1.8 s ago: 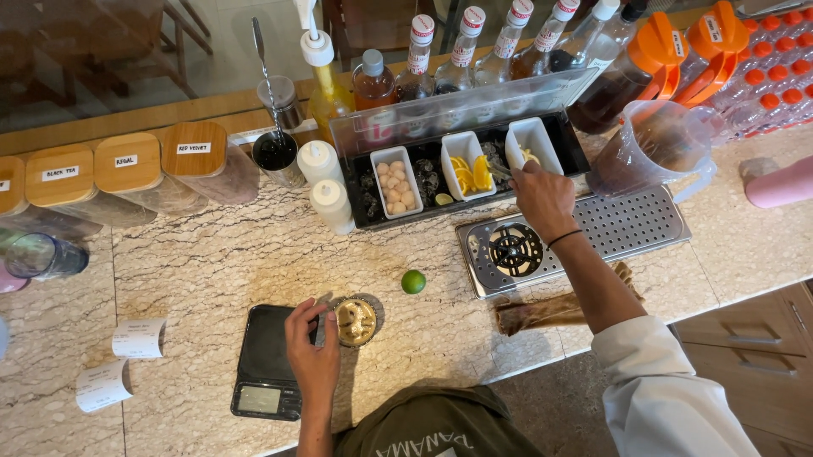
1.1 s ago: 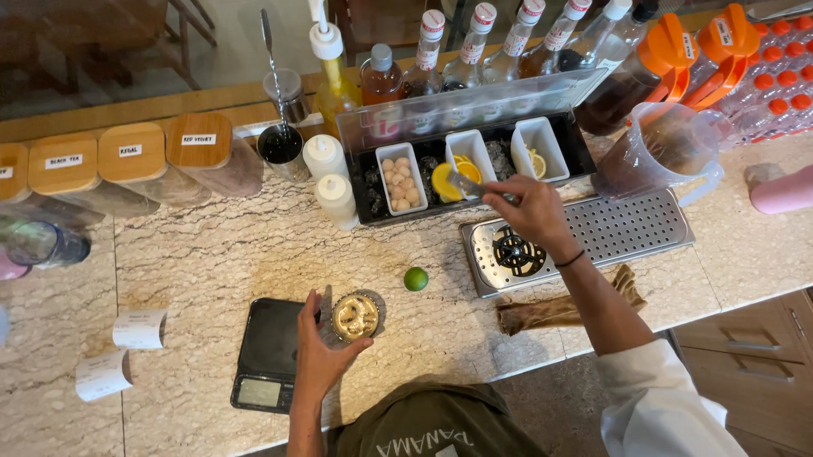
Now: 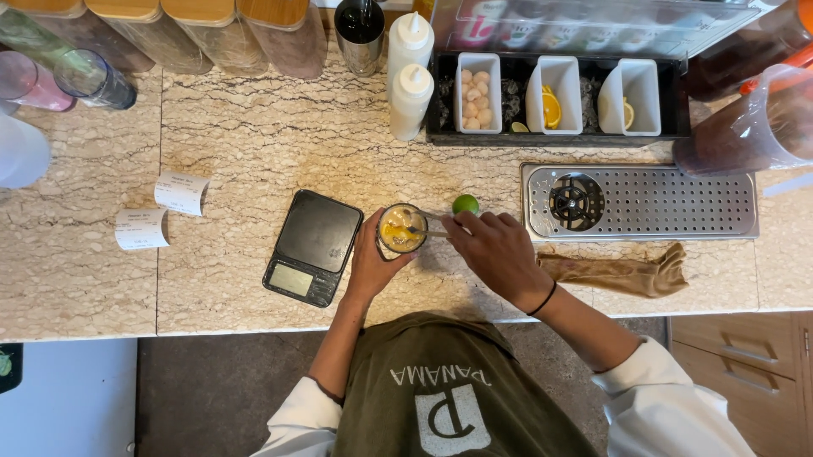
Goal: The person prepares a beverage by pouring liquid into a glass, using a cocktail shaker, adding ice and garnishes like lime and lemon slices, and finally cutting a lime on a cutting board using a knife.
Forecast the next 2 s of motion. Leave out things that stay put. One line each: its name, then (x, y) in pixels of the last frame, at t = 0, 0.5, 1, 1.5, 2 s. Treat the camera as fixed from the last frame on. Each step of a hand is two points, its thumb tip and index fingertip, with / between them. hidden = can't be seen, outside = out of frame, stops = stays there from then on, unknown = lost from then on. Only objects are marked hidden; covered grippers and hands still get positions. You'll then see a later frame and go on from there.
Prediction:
metal tongs: (429, 227) (421, 233) (419, 245) (393, 66) outside
right hand: (460, 237)/(447, 225) (437, 243)/(438, 240) (441, 252)/(435, 250) (430, 82)/(411, 69) (352, 24)/(328, 9)

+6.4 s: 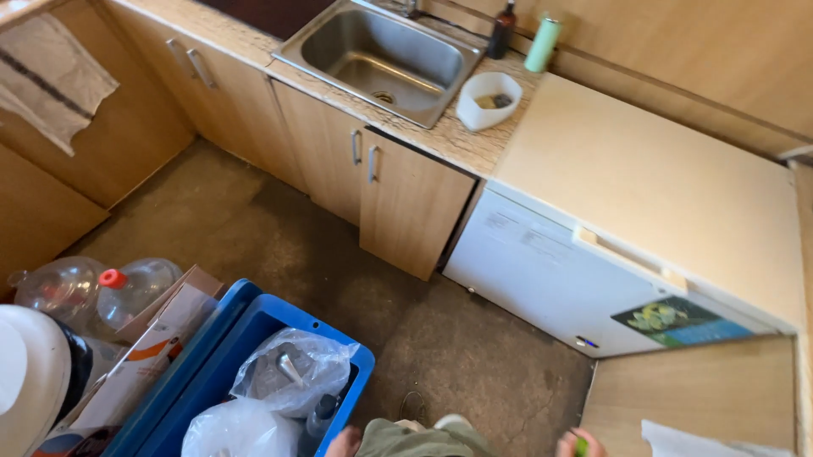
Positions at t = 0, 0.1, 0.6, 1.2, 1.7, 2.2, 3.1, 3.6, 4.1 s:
whole green lime: (581, 446) (505, 368) (314, 178) (128, 125) outside (50, 141) hidden hidden hidden
wooden cabinet door with striped towel: (83, 114) (83, 114) (83, 114) (83, 114) (105, 115) (128, 116) hidden hidden (199, 72)
left hand: (368, 436)/(365, 431) (376, 372)/(374, 364) (324, 180)/(321, 181) (134, 118)/(127, 117) outside (50, 139)/(68, 130) (74, 138)/(77, 150) (67, 139)/(65, 142) (34, 84)/(35, 89)
right hand: (568, 435)/(576, 425) (495, 362)/(500, 355) (310, 181)/(302, 166) (154, 115)/(146, 109) (113, 70)/(118, 74) (13, 65)/(64, 65) unknown

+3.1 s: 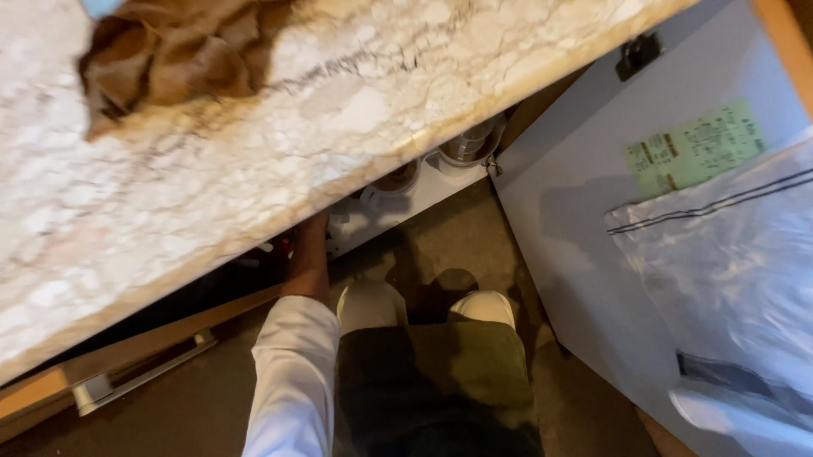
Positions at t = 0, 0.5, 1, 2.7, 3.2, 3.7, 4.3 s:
wooden cabinet door with striped towel: hidden hidden (687, 271) (490, 322) stops
left hand: (319, 193)/(315, 201) (306, 180)/(299, 166) (323, 262)/(321, 268) outside outside outside outside

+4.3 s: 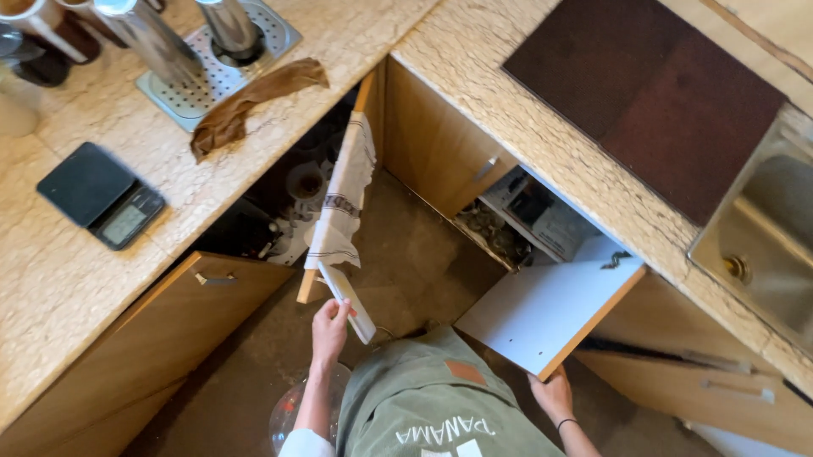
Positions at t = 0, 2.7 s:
wooden cabinet door with metal handle: (549, 311) (567, 296)
left hand: (346, 299)/(351, 317) (338, 404)/(333, 399)
right hand: (528, 370)/(545, 359) (582, 319)/(617, 317)

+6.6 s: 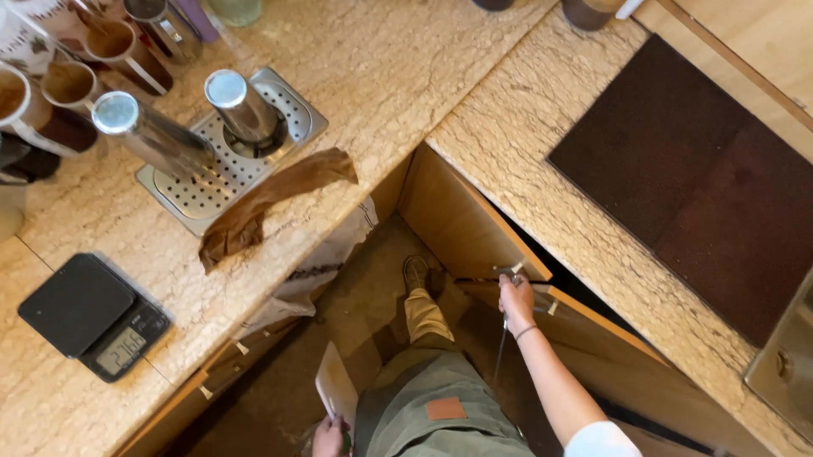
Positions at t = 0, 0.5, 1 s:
white cutting board: (337, 387) (333, 426) outside
kitchen knife with dark handle: (504, 328) (440, 364) (263, 422)
wooden cabinet door with metal handle: (466, 222) (429, 237) (366, 232)
right hand: (503, 277)/(507, 287) (427, 324)/(444, 294) (320, 352)/(303, 376)

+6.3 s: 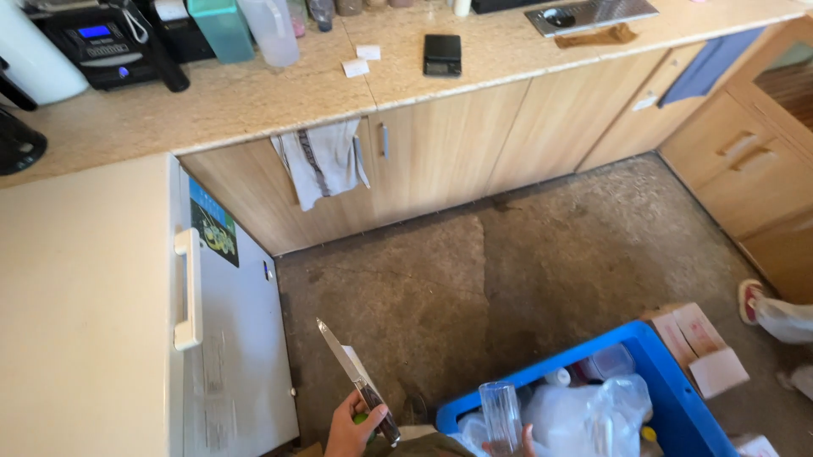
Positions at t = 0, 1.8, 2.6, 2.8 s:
white cutting board: (360, 374) (351, 61) (394, 39) (409, 45)
kitchen knife with dark handle: (357, 380) (320, 65) outside (363, 23)
empty clear ribbed glass: (502, 416) (508, 20) stops
black digital scale: (442, 55) (441, 9) outside outside
left hand: (384, 397)/(379, 403) (345, 76)/(363, 78) outside/(400, 11) (387, 19)/(395, 24)
right hand: (532, 399)/(495, 409) (420, 67)/(450, 46) (401, 47)/(398, 64) (433, 46)/(425, 64)

